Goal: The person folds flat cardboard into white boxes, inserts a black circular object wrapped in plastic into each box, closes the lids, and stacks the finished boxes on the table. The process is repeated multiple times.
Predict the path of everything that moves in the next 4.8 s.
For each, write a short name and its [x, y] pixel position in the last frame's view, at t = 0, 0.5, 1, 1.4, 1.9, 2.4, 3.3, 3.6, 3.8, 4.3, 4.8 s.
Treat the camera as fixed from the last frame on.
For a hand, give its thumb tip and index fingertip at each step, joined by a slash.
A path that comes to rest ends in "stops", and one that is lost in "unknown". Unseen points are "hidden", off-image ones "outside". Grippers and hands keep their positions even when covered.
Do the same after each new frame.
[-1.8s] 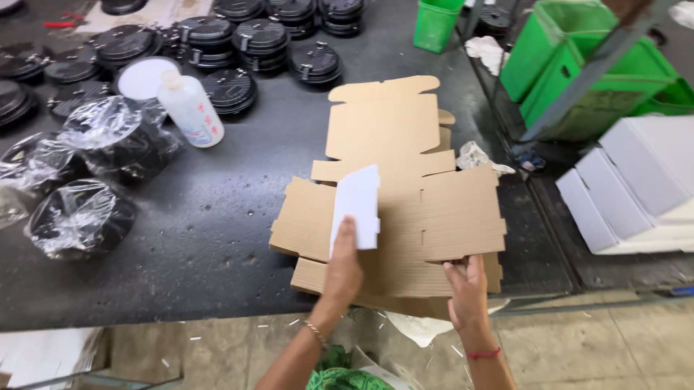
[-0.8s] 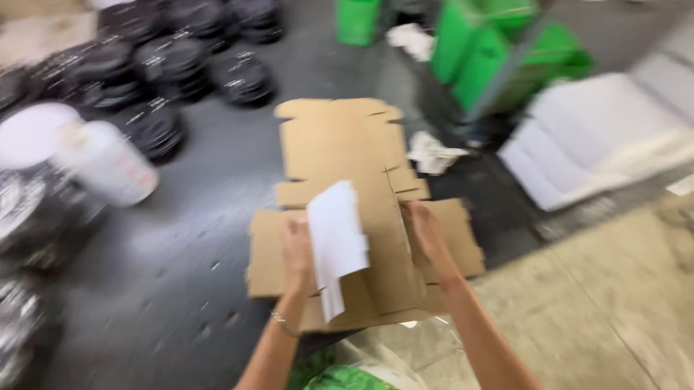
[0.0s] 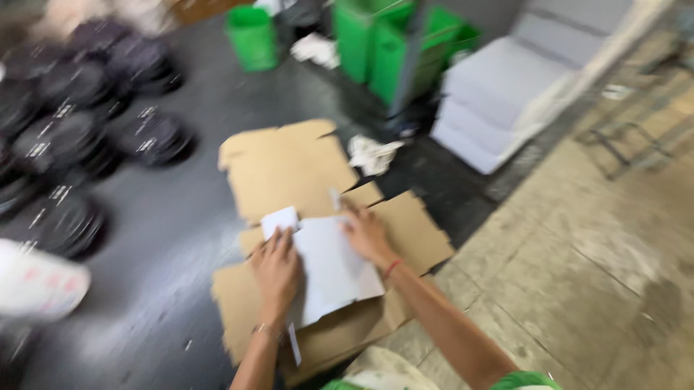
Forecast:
white and brown folding cardboard box: [320, 255] [330, 260] [324, 265] [324, 262] [325, 262] [322, 248] [337, 251] [335, 252] [338, 255] [331, 258] [343, 230]
left hand: [294, 247]/[291, 232] [266, 220]/[270, 228] [185, 336]/[210, 328] [343, 366]/[326, 337] [309, 336]/[294, 309] [232, 231]/[247, 218] [278, 250]/[272, 239] [281, 257]/[262, 233] [294, 253]/[264, 236] [276, 260]/[247, 243] [351, 309]/[331, 280]
right hand: [340, 224]/[340, 206] [354, 198]/[350, 211] [438, 224]/[422, 237] [379, 352]/[378, 335] [363, 326]/[344, 309] [365, 300]/[358, 295] [343, 320]/[325, 309] [341, 321]/[318, 310] [339, 321]/[329, 318] [331, 330]/[335, 300] [362, 283]/[353, 274]

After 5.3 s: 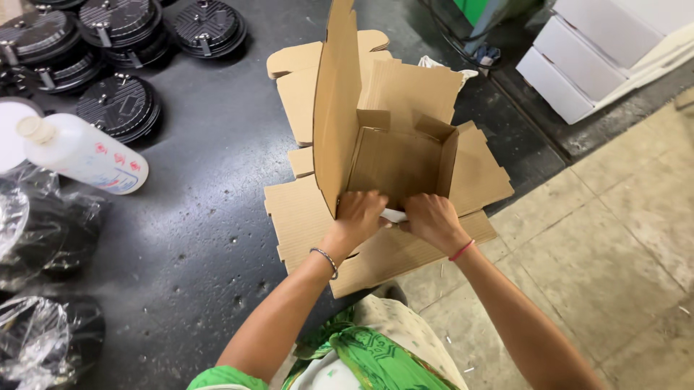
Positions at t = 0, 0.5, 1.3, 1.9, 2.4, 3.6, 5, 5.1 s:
white and brown folding cardboard box: [396, 163] [403, 162] [387, 167] [387, 166] [388, 166] [380, 160] [385, 126] [381, 132]
left hand: [390, 224]/[379, 211] [365, 211]/[367, 201] [368, 227]/[372, 224] [445, 257]/[396, 219] [431, 239]/[407, 227] [412, 216]/[393, 199] [363, 181]/[365, 161] [236, 201]/[221, 180]
right hand: [403, 226]/[409, 214] [385, 247]/[387, 230] [453, 236]/[435, 224] [476, 210]/[446, 184] [463, 205]/[439, 193] [422, 208]/[414, 183] [410, 147]/[400, 139] [406, 147]/[398, 140]

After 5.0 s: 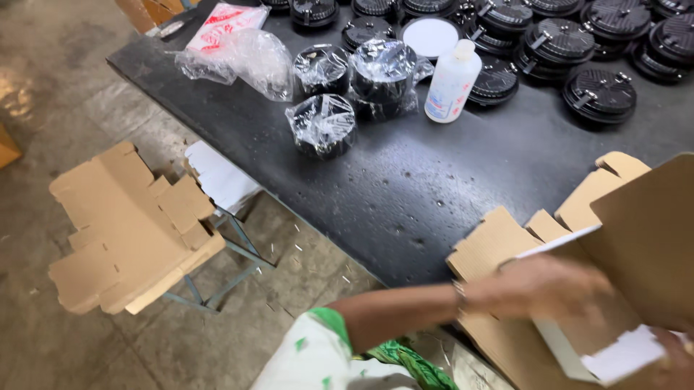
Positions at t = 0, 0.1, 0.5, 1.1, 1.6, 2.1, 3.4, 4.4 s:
white and brown folding cardboard box: [618, 298] [607, 296] [602, 306] [577, 307] [577, 293] [576, 286] [563, 310] [655, 266]
black round object wrapped in plastic: [322, 126] [322, 126] [324, 132] [523, 252] [570, 297] [571, 298] hidden hidden
left hand: [567, 293]/[592, 286] [478, 189]/[492, 169] [345, 128]/[318, 112] [514, 239]/[512, 215] [591, 319]/[599, 280] [608, 190]/[610, 169] [495, 285]/[533, 261] outside/[659, 174]
right hand: [620, 338]/[620, 322] [618, 333]/[619, 319] [587, 322]/[589, 311] [554, 371]/[556, 352] outside outside outside/[620, 371] outside

